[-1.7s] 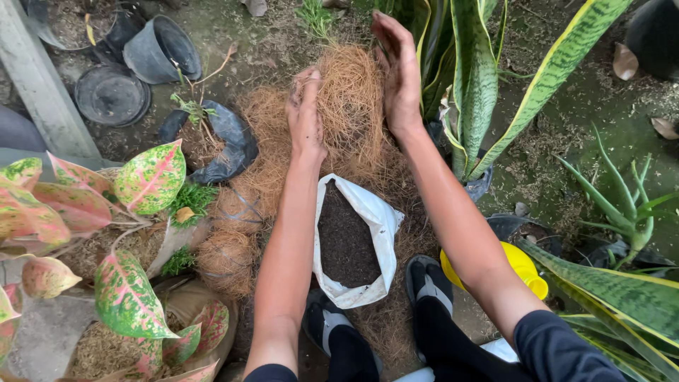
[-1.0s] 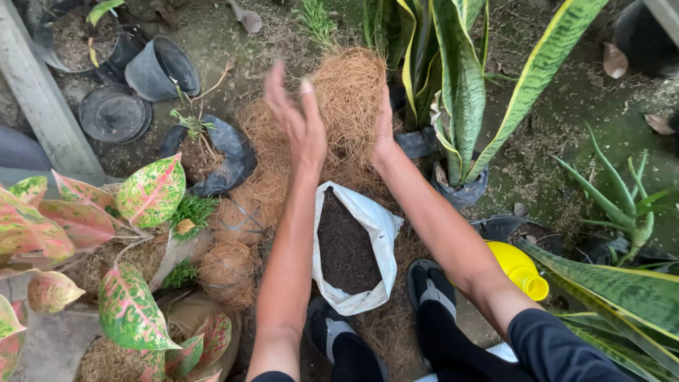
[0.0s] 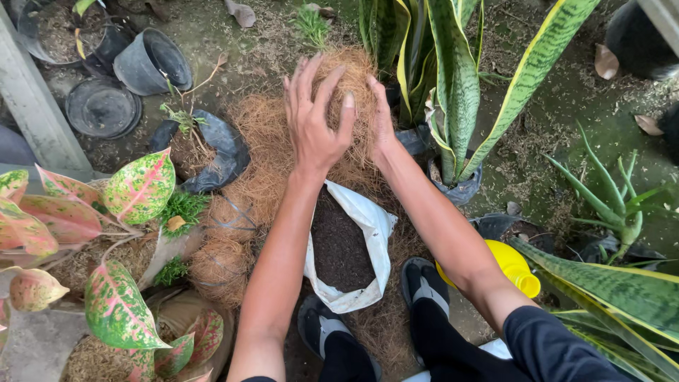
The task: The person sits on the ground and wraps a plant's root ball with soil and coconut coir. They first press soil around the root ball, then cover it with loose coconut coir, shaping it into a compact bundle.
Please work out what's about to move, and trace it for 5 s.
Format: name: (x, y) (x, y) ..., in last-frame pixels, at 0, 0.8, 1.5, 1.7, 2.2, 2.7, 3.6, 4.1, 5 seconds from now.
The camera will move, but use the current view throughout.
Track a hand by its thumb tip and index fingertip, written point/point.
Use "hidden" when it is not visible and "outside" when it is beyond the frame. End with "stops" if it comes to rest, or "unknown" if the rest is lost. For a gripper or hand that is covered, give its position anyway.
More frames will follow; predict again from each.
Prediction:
coir-wrapped root ball with small green plant: (344, 98) (307, 99) (320, 118) (315, 109) (318, 102) (330, 83) (337, 93) (344, 98) (346, 105)
handful of loose brown coconut coir: hidden hidden hidden hidden hidden hidden (317, 160) (293, 140) (271, 106)
left hand: (348, 99)/(339, 70) (275, 105)/(291, 92) (285, 95)/(310, 79) (282, 100)/(302, 85) (292, 97)/(285, 82) (331, 108)/(307, 71) (332, 181)/(335, 159) (325, 159)/(318, 148) (263, 83)/(241, 72)
right hand: (371, 82)/(358, 81) (374, 73)/(353, 59) (305, 85)/(296, 85) (339, 80)/(325, 37) (355, 70)/(352, 83) (333, 80)/(333, 78) (369, 56)/(344, 60) (380, 67)/(353, 69) (385, 92)/(355, 100)

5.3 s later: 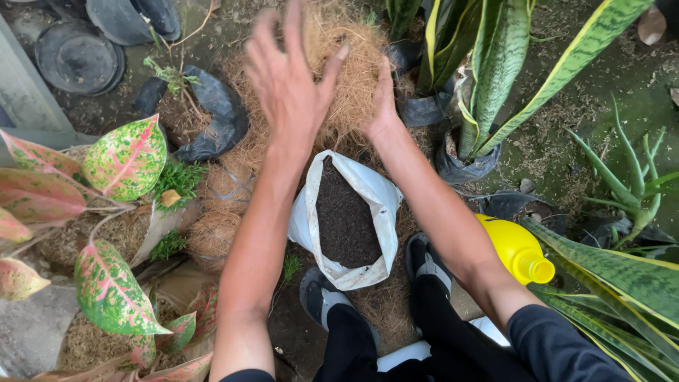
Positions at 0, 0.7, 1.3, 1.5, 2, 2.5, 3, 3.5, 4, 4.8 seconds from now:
coir-wrapped root ball with small green plant: (345, 76) (351, 75) (351, 75) (351, 71) (358, 69) (322, 71) (306, 63) (305, 64) (330, 41) (340, 42)
left hand: (342, 51)/outside (349, 66)/(335, 28) (368, 79)/(359, 34) (368, 92)/(367, 53) (349, 88)/(309, 36) (276, 79)/(304, 61) (269, 83)/(308, 62) (278, 73)/(306, 45) (264, 79)/(286, 79) (350, 76)/(346, 50)
right hand: (389, 59)/(353, 60) (391, 52)/(355, 48) (381, 54)/(354, 64) (385, 54)/(355, 56) (389, 50)/(360, 54) (304, 101)/(351, 44) (367, 122)/(381, 79) (311, 117)/(337, 12) (384, 17)/(354, 10) (390, 38)/(354, 30)

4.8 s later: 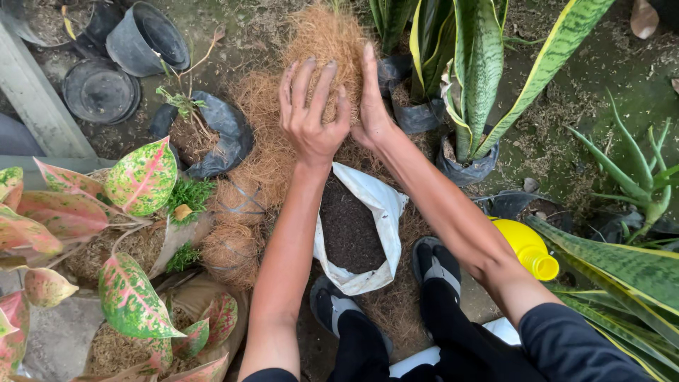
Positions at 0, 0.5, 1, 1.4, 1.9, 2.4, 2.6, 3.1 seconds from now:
coir-wrapped root ball with small green plant: (327, 62) (323, 66) (336, 73) (344, 72) (344, 76) (350, 67) (346, 76) (344, 86)
left hand: (338, 91)/(332, 68) (335, 118)/(292, 68) (348, 89)/(325, 48) (351, 77)/(326, 42) (376, 110)/(350, 58) (370, 85)/(363, 48) (331, 82)/(315, 43) (314, 101)/(300, 59)
right hand: (371, 54)/(343, 49) (338, 71)/(336, 70) (338, 82)/(339, 62) (341, 69)/(351, 68) (363, 48)/(352, 47) (377, 40)/(366, 43) (362, 54)/(363, 52) (364, 60)/(349, 59)

